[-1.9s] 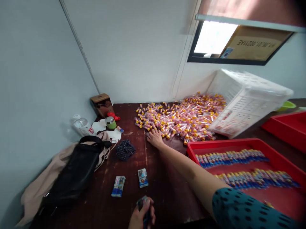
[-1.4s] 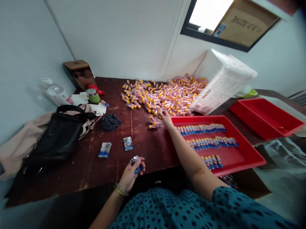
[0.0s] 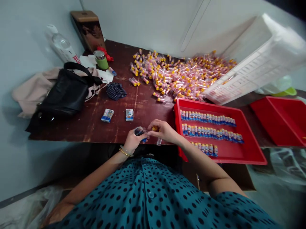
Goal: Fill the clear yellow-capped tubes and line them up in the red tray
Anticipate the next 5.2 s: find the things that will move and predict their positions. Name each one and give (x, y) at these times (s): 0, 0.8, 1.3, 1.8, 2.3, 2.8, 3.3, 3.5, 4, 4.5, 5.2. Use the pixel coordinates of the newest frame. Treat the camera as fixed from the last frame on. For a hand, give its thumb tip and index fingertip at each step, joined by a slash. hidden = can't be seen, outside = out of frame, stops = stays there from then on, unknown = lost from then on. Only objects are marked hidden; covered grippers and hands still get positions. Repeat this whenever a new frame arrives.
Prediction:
stack of blue label sleeves: (140, 133) (140, 135) (141, 137) (150, 141) (160, 140) (163, 140) (167, 141) (171, 141) (159, 135) (156, 136) (154, 136)
clear yellow-capped tube: (154, 129) (166, 122) (157, 131) (160, 137) (166, 142) (234, 137) (220, 150) stops
clear yellow-capped tube: (160, 139) (178, 132) (169, 135) (169, 146) (172, 155) (189, 146) (203, 139) (208, 136) (174, 142) (171, 131) (172, 127)
left hand: (151, 133)/(146, 134) (150, 140)/(145, 137) (151, 143)/(146, 139) (157, 140)/(157, 141) (168, 141)/(166, 142) (172, 139)/(171, 141) (177, 143)/(174, 145) (179, 141)/(177, 142) (169, 136)/(166, 137) (163, 135)/(161, 137) (165, 139)/(160, 140)
right hand: (151, 132)/(150, 132) (172, 120)/(169, 118) (162, 124)/(159, 122) (163, 134)/(163, 132) (168, 142)/(167, 140) (225, 128)/(223, 127) (222, 137)/(223, 142) (210, 138)/(208, 137) (171, 135)/(171, 136) (175, 131)/(172, 130) (177, 128)/(174, 125)

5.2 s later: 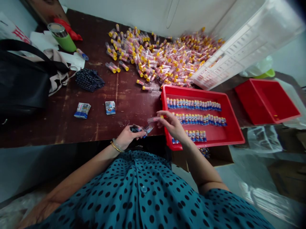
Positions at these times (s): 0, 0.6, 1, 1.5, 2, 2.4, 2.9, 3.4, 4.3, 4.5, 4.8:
stack of blue label sleeves: (136, 130) (138, 130) (140, 129) (146, 134) (151, 133) (146, 132) (128, 128) (105, 126) (122, 125) stops
clear yellow-capped tube: (155, 119) (157, 122) (157, 124) (152, 133) (156, 134) (216, 128) hidden hidden hidden hidden hidden
clear yellow-capped tube: (147, 88) (147, 88) (147, 88) (147, 88) (147, 88) (147, 88) (147, 88) (147, 88) (141, 116) (144, 113) (147, 115)
clear yellow-capped tube: (141, 83) (141, 83) (141, 83) (141, 83) (141, 83) (141, 83) (141, 83) (142, 92) (145, 116) (153, 110) (161, 113)
left hand: (148, 133)/(143, 134) (150, 135)/(145, 133) (152, 135)/(147, 132) (154, 133)/(155, 134) (160, 132)/(160, 133) (152, 129)/(154, 130) (134, 124)/(137, 127) (112, 120)/(116, 123) (132, 124)/(131, 125) (134, 126)/(131, 130) (136, 131)/(133, 130)
right hand: (160, 120)/(157, 117) (163, 119)/(162, 115) (164, 119)/(166, 118) (155, 134)/(155, 131) (161, 133)/(160, 132) (213, 123)/(217, 120) (169, 94)/(166, 92) (140, 82)/(138, 81) (134, 119)/(136, 120) (144, 112)/(143, 110) (152, 109)/(151, 107)

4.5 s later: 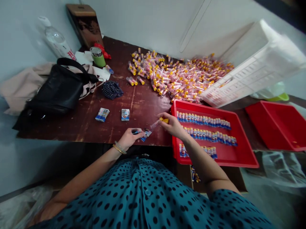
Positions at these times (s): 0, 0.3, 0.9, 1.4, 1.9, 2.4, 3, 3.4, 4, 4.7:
stack of blue label sleeves: (138, 133) (138, 133) (144, 135) (150, 138) (155, 138) (159, 142) (166, 138) (157, 138) (153, 138) (156, 139)
clear yellow-capped tube: (156, 123) (159, 124) (155, 131) (155, 138) (158, 139) (224, 148) hidden hidden hidden hidden
clear yellow-capped tube: (165, 121) (172, 124) (167, 126) (167, 142) (171, 142) (177, 137) (184, 132) (167, 134) (177, 130) (165, 136)
left hand: (148, 133)/(144, 136) (150, 138)/(146, 137) (154, 135)/(152, 136) (158, 137)/(158, 138) (165, 138)/(163, 139) (167, 141)/(166, 144) (173, 139)/(171, 137) (166, 139)/(164, 138) (164, 144)/(158, 142) (166, 140)/(164, 139)
right hand: (158, 122)/(157, 120) (166, 120)/(165, 118) (159, 127)/(161, 123) (157, 142)/(158, 135) (162, 140)/(162, 136) (222, 141)/(227, 139) (184, 135)/(182, 135) (162, 133)/(164, 137) (182, 123)/(178, 118) (168, 133)/(171, 133)

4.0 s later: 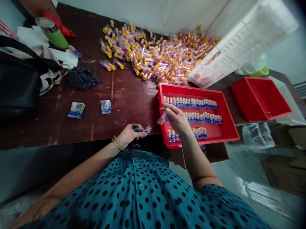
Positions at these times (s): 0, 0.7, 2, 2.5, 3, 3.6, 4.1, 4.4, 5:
stack of blue label sleeves: (137, 129) (141, 129) (145, 130) (123, 124) (90, 122) (121, 130) (125, 146) (119, 148) (124, 140)
clear yellow-capped tube: (163, 117) (152, 125) (209, 129) hidden hidden hidden hidden hidden hidden
clear yellow-capped tube: (105, 66) (105, 66) (105, 66) (105, 66) (120, 91) (141, 130) (144, 136) (151, 131) (146, 132)
clear yellow-capped tube: (110, 64) (110, 64) (110, 64) (110, 64) (124, 91) (145, 131) (144, 143) (158, 134) (154, 136)
left hand: (149, 134)/(143, 133) (150, 130)/(150, 128) (154, 128)/(154, 130) (129, 118)/(131, 126) (95, 113)/(103, 120) (131, 128)/(132, 127) (137, 146)/(134, 146) (135, 149)/(130, 150) (138, 145)/(133, 145)
right hand: (166, 109)/(162, 104) (153, 122)/(156, 121) (211, 125)/(214, 125) (140, 80)/(139, 79) (103, 76)/(101, 73) (142, 126)/(141, 127) (141, 142)/(140, 141) (157, 131)/(151, 127) (151, 130)/(151, 125)

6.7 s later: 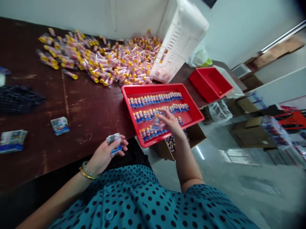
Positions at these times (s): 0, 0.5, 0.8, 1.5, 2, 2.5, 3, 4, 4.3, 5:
stack of blue label sleeves: (114, 143) (118, 148) (119, 142) (102, 147) (98, 147) (94, 148) (102, 148) (112, 147) (113, 146) (103, 146)
clear yellow-capped tube: (168, 128) (186, 116) (160, 119) (109, 131) (118, 134) (109, 131) (112, 140) (117, 145) (119, 143) (184, 115)
left hand: (123, 139)/(124, 138) (127, 144)/(129, 145) (127, 139)/(128, 139) (115, 144)/(112, 149) (111, 144)/(108, 146) (110, 150)/(106, 148) (116, 150)/(114, 149) (122, 144)/(124, 145) (124, 143)/(125, 143) (112, 141)/(115, 142)
right hand: (158, 117)/(158, 113) (183, 113)/(187, 114) (159, 117)/(161, 118) (123, 130)/(120, 127) (127, 129)/(124, 131) (131, 122)/(129, 117) (121, 132)/(124, 127) (122, 142)/(123, 141) (123, 142)/(123, 141) (183, 111)/(183, 110)

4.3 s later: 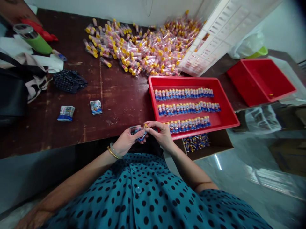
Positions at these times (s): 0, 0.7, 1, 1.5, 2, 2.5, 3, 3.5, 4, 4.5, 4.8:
stack of blue label sleeves: (137, 132) (128, 131) (122, 126) (100, 130) (96, 122) (104, 128) (115, 130) (114, 130) (110, 130) (114, 130) (111, 127)
clear yellow-capped tube: (143, 131) (215, 115) (211, 116) hidden hidden hidden hidden hidden hidden hidden hidden
clear yellow-capped tube: hidden hidden hidden (130, 74) (118, 110) (125, 112) (128, 122) (129, 121) (132, 115) (127, 123) (132, 114)
clear yellow-capped tube: hidden hidden hidden hidden (109, 122) (136, 114) (132, 122) (135, 120) (143, 111) (132, 121) (146, 111)
left hand: (147, 131)/(147, 132) (136, 127)/(138, 129) (129, 121)/(132, 127) (106, 123)/(113, 127) (103, 117)/(105, 117) (111, 123)/(115, 124) (123, 128)/(125, 126) (123, 127)/(122, 132) (123, 129)/(121, 131) (125, 128)/(121, 135) (124, 128)/(121, 129)
right hand: (146, 130)/(146, 129) (213, 110)/(213, 110) (166, 77)/(164, 76) (128, 75)/(131, 73) (112, 112)/(116, 113) (128, 116)/(125, 116) (122, 123)/(124, 125) (127, 120)/(129, 122) (133, 111)/(133, 111) (125, 121)/(126, 123) (137, 107)/(136, 105)

